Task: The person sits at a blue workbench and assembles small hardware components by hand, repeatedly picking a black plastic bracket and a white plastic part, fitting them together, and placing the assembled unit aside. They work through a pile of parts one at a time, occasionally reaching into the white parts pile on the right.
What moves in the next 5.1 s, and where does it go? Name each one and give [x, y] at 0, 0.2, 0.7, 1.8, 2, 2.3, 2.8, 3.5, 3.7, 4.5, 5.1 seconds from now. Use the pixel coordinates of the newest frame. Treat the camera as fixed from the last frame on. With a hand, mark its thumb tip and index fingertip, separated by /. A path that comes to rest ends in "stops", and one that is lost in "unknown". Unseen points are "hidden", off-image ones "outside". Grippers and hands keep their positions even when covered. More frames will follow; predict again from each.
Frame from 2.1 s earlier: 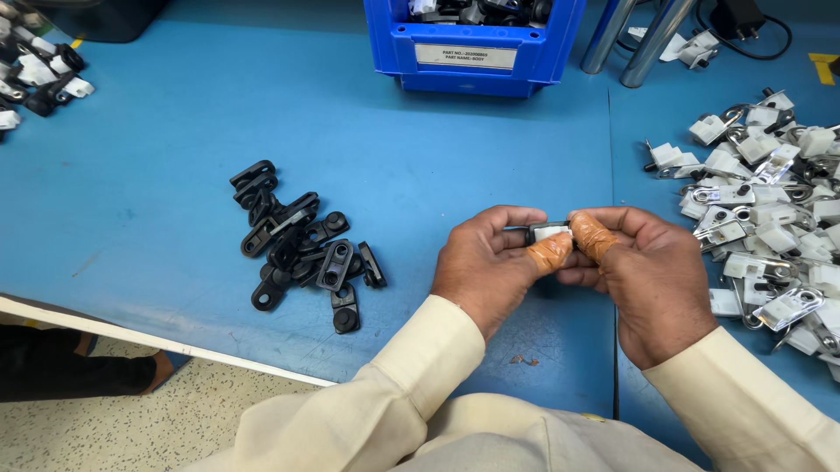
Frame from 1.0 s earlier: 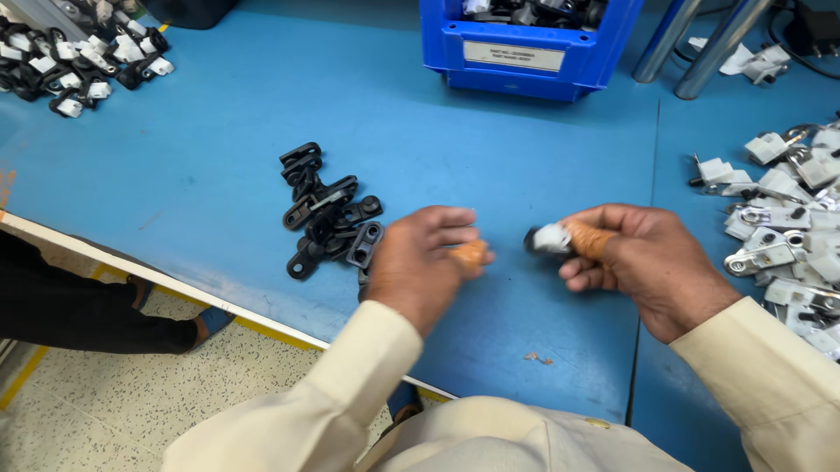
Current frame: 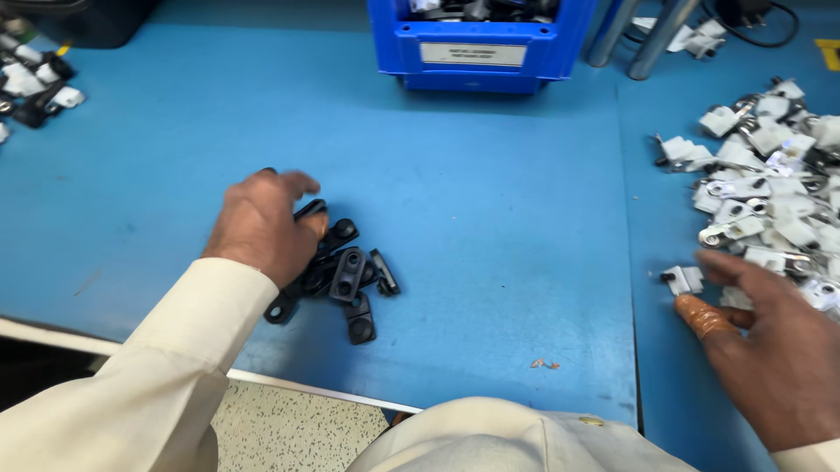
black plastic bracket: hidden [311, 207] [295, 183] [492, 221] [524, 244] [544, 253] [540, 254] hidden hidden [530, 240] [541, 249]
white plastic part with metal plate: [682, 279] [682, 279] [662, 289] [571, 236] [589, 227] [565, 236] [556, 238] [550, 242] [555, 236] [547, 224] [544, 225]
left hand: [325, 226]/[313, 189] [322, 234]/[313, 188] [291, 181]/[302, 166] [477, 211]/[477, 195] [509, 231]/[500, 228] [527, 246]/[520, 239] [509, 245]/[506, 248] [517, 250]/[507, 245] [536, 257]/[516, 243] [531, 257]/[522, 259] [519, 244]/[525, 253]
right hand: [676, 306]/[699, 256] [682, 311]/[695, 263] [659, 317]/[664, 268] [562, 248]/[569, 217] [580, 241]/[592, 210] [564, 252]/[571, 221] [556, 252]/[553, 222] [549, 257]/[540, 233] [550, 250]/[542, 218] [555, 229]/[541, 206] [546, 230]/[535, 207]

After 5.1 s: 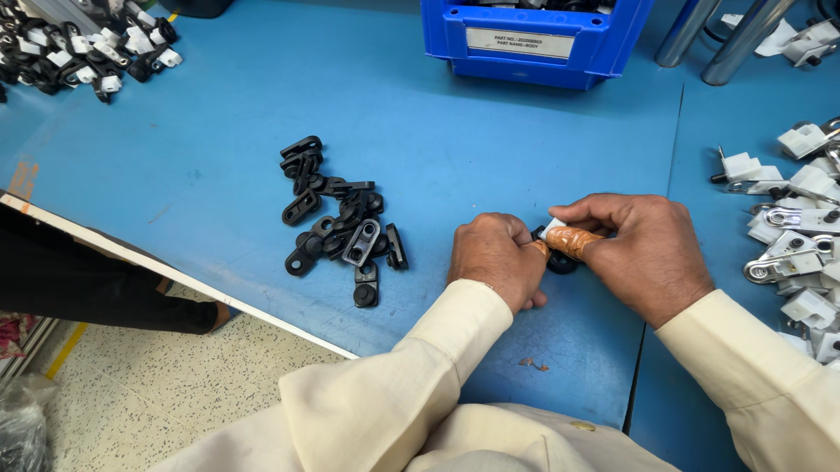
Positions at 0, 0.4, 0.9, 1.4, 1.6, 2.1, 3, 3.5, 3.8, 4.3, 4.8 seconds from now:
black plastic bracket: [555, 254] [557, 260] [543, 245] [540, 242] [536, 252] [532, 255] [519, 232] [530, 237] stops
white plastic part with metal plate: [553, 229] [552, 225] [553, 226] [552, 228] [545, 239] [539, 233] [529, 224] [533, 230] [528, 236] stops
left hand: [533, 246]/[538, 255] [533, 253]/[534, 259] [539, 256]/[533, 259] [536, 260]/[515, 260] [515, 241]/[519, 243] [525, 238]/[523, 243] [532, 244]/[519, 249] [529, 263]/[529, 216] [526, 263]/[521, 225] [527, 256]/[521, 220] [530, 255]/[522, 220]
right hand: [564, 237]/[558, 211] [558, 233]/[555, 211] [556, 233]/[544, 227] [558, 237]/[549, 227] [552, 234]/[545, 226] [539, 233]/[541, 217] [557, 204]/[550, 217] [559, 223]/[547, 245] [573, 239]/[553, 236] [550, 244]/[543, 249] [552, 243]/[540, 247]

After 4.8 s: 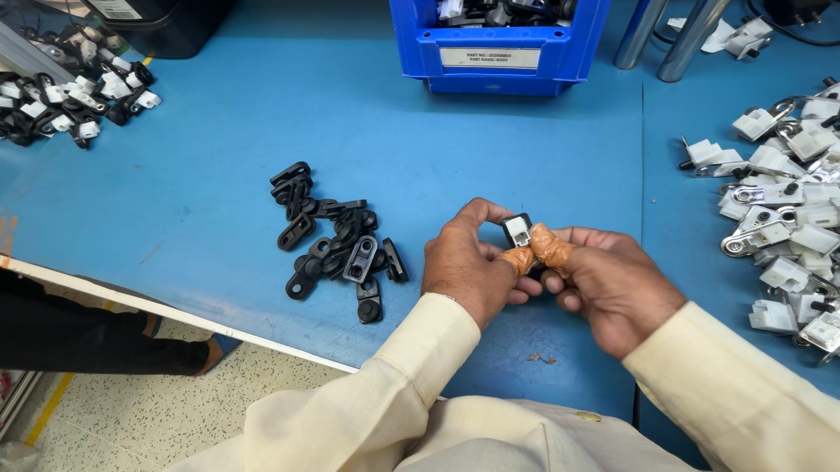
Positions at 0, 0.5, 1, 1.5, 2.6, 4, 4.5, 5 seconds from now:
black plastic bracket: [520, 236] [519, 228] [520, 233] [525, 231] [560, 234] [546, 238] [552, 245] [549, 252]
white plastic part with metal plate: [518, 231] [518, 223] [516, 227] [521, 227] [561, 226] [541, 243] [546, 253] [547, 255]
left hand: [527, 253]/[514, 221] [520, 250]/[508, 218] [527, 250]/[507, 221] [532, 255]/[512, 224] [548, 233]/[552, 238] [537, 263]/[534, 237] [561, 263]/[543, 247] [563, 263]/[541, 249]
right hand: [545, 240]/[534, 246] [554, 248]/[539, 246] [559, 256]/[543, 248] [566, 251]/[551, 241] [581, 219]/[580, 240] [581, 225]/[572, 234] [569, 224]/[566, 231] [571, 235]/[563, 235]

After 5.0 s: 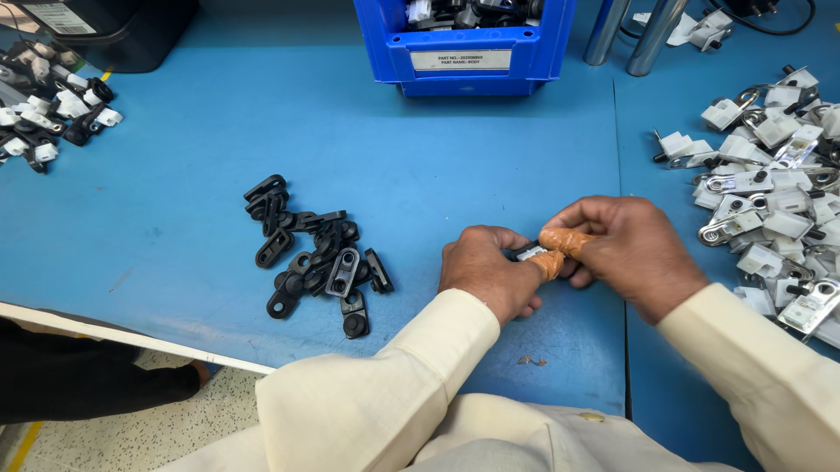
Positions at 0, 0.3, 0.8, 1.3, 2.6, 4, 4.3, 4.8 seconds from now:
black plastic bracket: [534, 250] [542, 245] [541, 246] [543, 230] hidden hidden hidden hidden
white plastic part with metal plate: [532, 254] [535, 250] [536, 246] [546, 232] hidden hidden hidden hidden
black plastic bracket: [264, 186] [264, 186] [264, 186] [264, 186] [276, 187] [505, 234] [507, 241] [515, 263]
white plastic part with metal plate: [675, 143] [675, 143] [675, 143] [675, 143] [675, 143] [608, 187] [605, 188] [586, 198]
left hand: [548, 261]/[525, 249] [556, 260]/[534, 254] [555, 257]/[535, 242] [544, 251]/[536, 221] [270, 184]/[266, 176] [482, 228]/[493, 213] [494, 231]/[488, 228] [507, 268]/[516, 240]
right hand: [554, 233]/[547, 233] [561, 213]/[550, 227] [561, 223]/[550, 230] [569, 219]/[557, 219] [580, 325]/[561, 307] [590, 204]/[601, 177] [583, 203]/[599, 173] [580, 214]/[594, 174]

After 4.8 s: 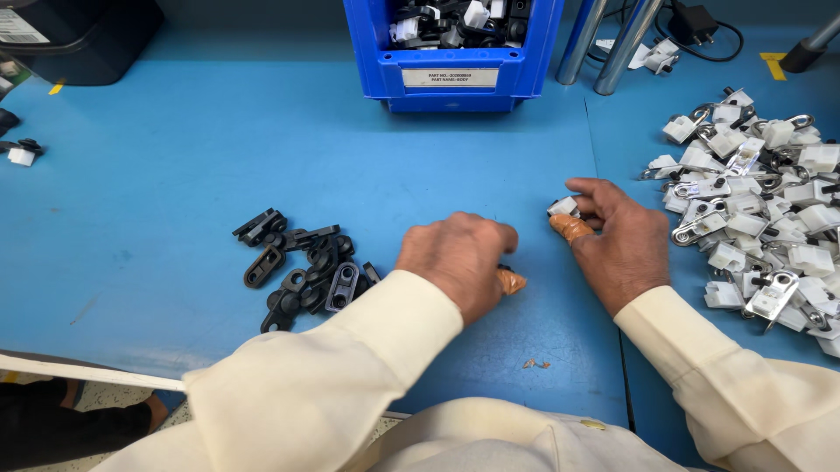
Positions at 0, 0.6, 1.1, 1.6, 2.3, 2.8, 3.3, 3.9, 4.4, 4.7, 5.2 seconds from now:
black plastic bracket: [504, 271] [524, 258] [540, 273] [547, 253] hidden hidden [536, 253] [536, 257] [536, 260] [531, 255] [543, 266]
white plastic part with metal plate: [563, 208] [580, 219] [553, 251] [564, 259] [563, 248] [560, 253] [550, 254] [547, 251] [539, 246] stops
left hand: [497, 277]/[502, 250] [506, 247]/[503, 249] [516, 264]/[506, 264] [536, 266]/[523, 269] [534, 251]/[526, 269] [546, 268]/[528, 260] [525, 267]/[514, 274] [545, 264]/[519, 259] [536, 289]/[527, 285] [528, 275]/[524, 274] [521, 273]/[523, 277]
right hand: [558, 224]/[568, 187] [573, 237]/[583, 207] [554, 269]/[558, 239] [568, 277]/[570, 244] [565, 265]/[566, 233] [563, 263]/[557, 240] [560, 270]/[553, 239] [557, 259]/[542, 239] [544, 256]/[537, 234] [557, 251]/[536, 228] [542, 247]/[534, 228]

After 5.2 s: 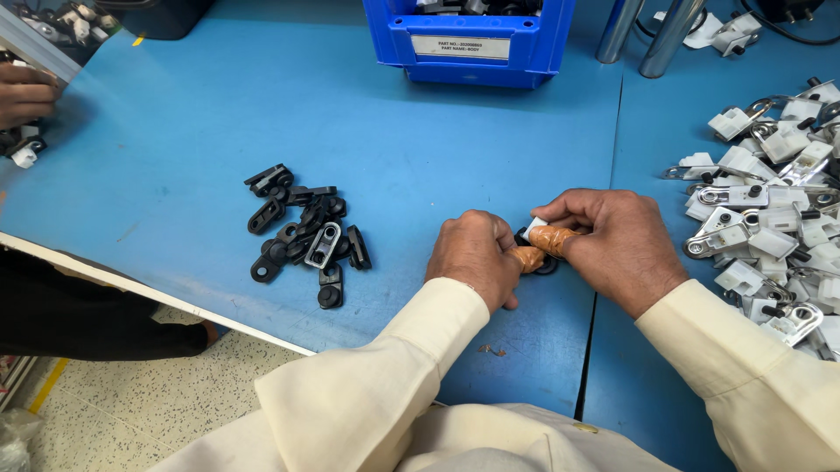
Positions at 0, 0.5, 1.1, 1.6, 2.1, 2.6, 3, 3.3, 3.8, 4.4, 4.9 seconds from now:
black plastic bracket: [538, 256] [538, 256] [533, 240] [534, 254] [517, 241] [526, 242] [497, 227] [515, 224] [514, 223] [520, 218] [527, 217]
white plastic part with metal plate: [535, 228] [535, 231] [547, 227] [544, 224] [517, 233] [524, 234] [492, 220] [514, 215] [508, 215] [516, 211] [523, 209]
left hand: [513, 260]/[515, 264] [505, 245]/[519, 246] [530, 259]/[523, 264] [528, 245]/[531, 256] [514, 255]/[523, 262] [522, 257]/[525, 268] [499, 239]/[506, 252] [504, 246]/[524, 254] [501, 250]/[524, 246] [510, 244]/[530, 239] [521, 242]/[539, 236]
right hand: [543, 236]/[540, 216] [548, 241]/[536, 211] [555, 241]/[545, 234] [541, 235]/[544, 236] [551, 220]/[555, 243] [560, 236]/[552, 238] [552, 268]/[530, 234] [541, 238]/[537, 248] [558, 223]/[537, 239] [563, 230]/[549, 239] [565, 225]/[553, 240]

